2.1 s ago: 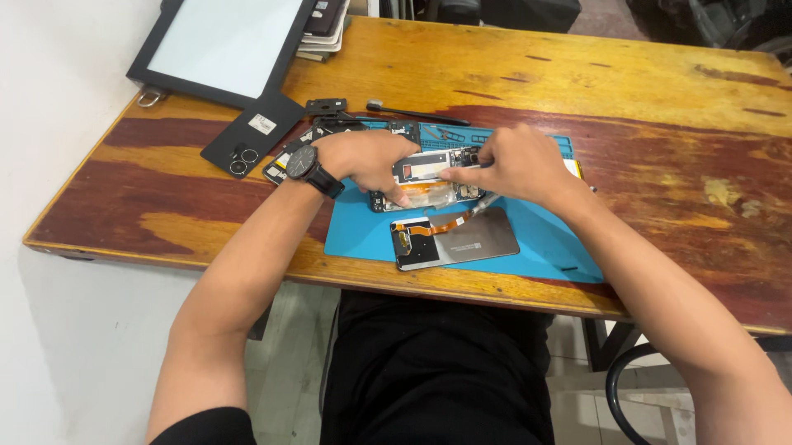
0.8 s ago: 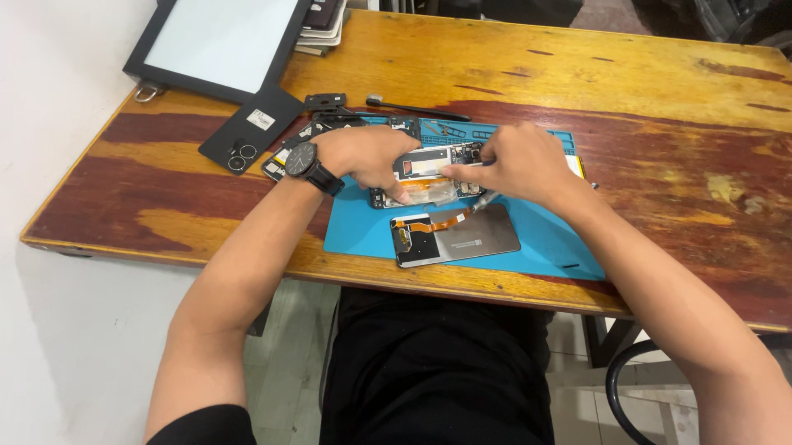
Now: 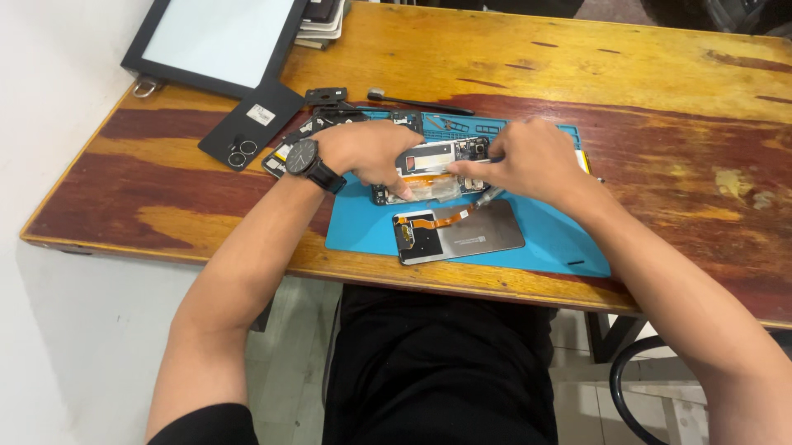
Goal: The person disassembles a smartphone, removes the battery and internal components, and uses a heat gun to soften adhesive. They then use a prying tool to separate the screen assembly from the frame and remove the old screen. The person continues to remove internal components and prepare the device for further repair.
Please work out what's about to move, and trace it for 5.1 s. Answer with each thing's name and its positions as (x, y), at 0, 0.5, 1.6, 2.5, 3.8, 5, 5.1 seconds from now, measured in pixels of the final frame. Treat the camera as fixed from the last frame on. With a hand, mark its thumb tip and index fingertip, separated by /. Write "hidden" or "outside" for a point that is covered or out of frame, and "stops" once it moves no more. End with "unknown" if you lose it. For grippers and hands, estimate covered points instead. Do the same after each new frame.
opened smartphone frame: (431, 171) (430, 169) (427, 167) (425, 164) (435, 165) (430, 191) (429, 189)
black cleaning brush: (420, 104) (420, 104) (420, 104) (420, 104) (420, 104) (475, 174) (473, 173)
thin metal blade tool: hidden (473, 161) (475, 129) (470, 93) (547, 81) (536, 127) (527, 130)
left hand: (406, 203)/(406, 163) (405, 201)/(408, 163) (403, 194)/(402, 150) (396, 194)/(393, 152) (405, 197)/(409, 158) (401, 221)/(407, 184) (400, 219)/(408, 183)
right hand: (451, 175)/(504, 173) (447, 174)/(495, 169) (458, 143)/(503, 147) (437, 166)/(489, 115) (546, 87)/(567, 105) (530, 146)/(542, 165) (518, 150)/(538, 169)

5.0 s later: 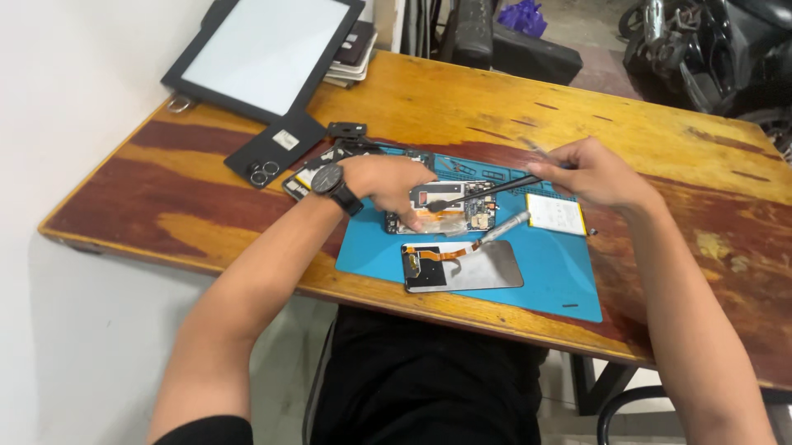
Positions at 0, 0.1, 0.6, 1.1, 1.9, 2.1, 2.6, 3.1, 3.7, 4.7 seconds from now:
black cleaning brush: (485, 193) (484, 191) (482, 192) (467, 197) (474, 188) (488, 180) (459, 194) (481, 187) (492, 183) (467, 185)
thin metal blade tool: (542, 153) (534, 155) (531, 167) (515, 177) (524, 166) (539, 162) (512, 181) (533, 166) (546, 158) (519, 166)
left hand: (413, 232)/(419, 199) (413, 230)/(421, 198) (414, 228)/(422, 193) (413, 227)/(413, 194) (413, 224)/(414, 185) stops
right hand: (535, 170)/(546, 189) (524, 173)/(543, 192) (518, 187)/(552, 196) (504, 190)/(534, 190) (512, 182)/(550, 184) (523, 176)/(551, 180) (503, 193)/(537, 194) (522, 182)/(556, 187) (531, 176)/(561, 177) (506, 184)/(536, 183)

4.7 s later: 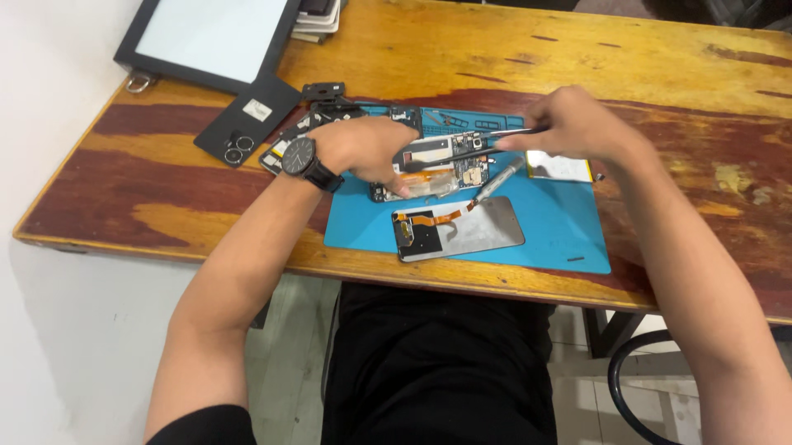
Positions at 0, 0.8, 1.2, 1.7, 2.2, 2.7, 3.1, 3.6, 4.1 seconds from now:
opened smartphone frame: (432, 167) (434, 169) (433, 166) (432, 171) (443, 169) (441, 168) (447, 168) (446, 145) (453, 82)
black cleaning brush: (460, 157) (473, 152) (455, 155) (488, 156) (511, 135) (511, 127) (512, 127) (534, 130) (525, 113)
thin metal blade tool: (517, 132) (528, 126) (513, 131) (543, 128) (558, 111) (556, 101) (551, 108) hidden hidden
left hand: (403, 200)/(403, 159) (404, 201)/(402, 158) (404, 203)/(402, 159) (405, 200)/(403, 155) (415, 206)/(407, 166) (425, 164)/(427, 146) (438, 179)/(423, 148) (434, 175)/(410, 146) (446, 114)/(472, 87)
right hand: (504, 153)/(537, 150) (514, 148)/(543, 145) (502, 154)/(534, 151) (524, 144)/(550, 133) (544, 127)/(568, 120) (556, 112)/(576, 111) (558, 118)/(582, 118) (559, 125)/(581, 118) (555, 113)/(583, 110)

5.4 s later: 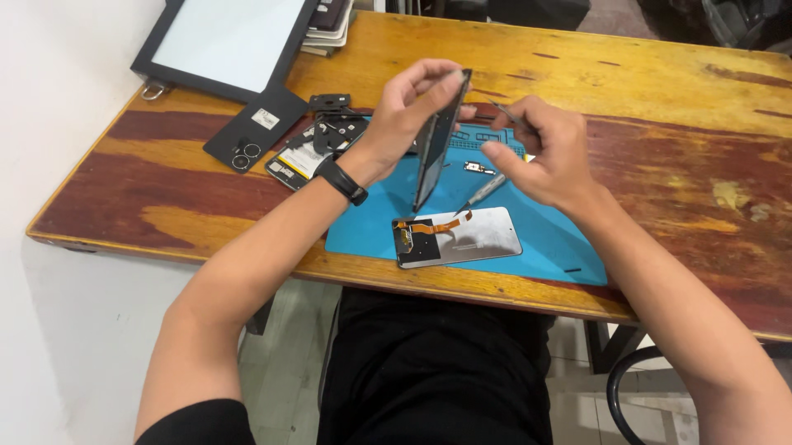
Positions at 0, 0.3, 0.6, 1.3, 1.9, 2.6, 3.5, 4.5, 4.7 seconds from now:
opened smartphone frame: (439, 138) (441, 131) (451, 129) (461, 121) (454, 125) (388, 125) (393, 150) (393, 185) (395, 191)
thin metal blade tool: (509, 115) (474, 138) (473, 130) (487, 114) (474, 135) (463, 156) (480, 158) stops
silver precision screwdriver: (488, 189) (488, 189) (488, 189) (488, 189) (488, 189) (488, 189) (493, 183) (523, 120) (536, 126)
left hand: (451, 80)/(463, 72) (472, 101)/(442, 67) (437, 60)/(443, 52) (439, 68)/(451, 67) (457, 86)/(442, 75) (425, 74)/(403, 67) (440, 122)/(427, 96) (446, 184)/(448, 168) (451, 191)/(455, 171)
right hand: (487, 142)/(503, 123) (449, 169)/(467, 149) (463, 150)/(475, 145) (486, 119)/(496, 116) (487, 120)/(498, 121) (485, 151)/(479, 141) (521, 154)/(518, 145) (524, 128)/(529, 118) (526, 145)/(519, 132)

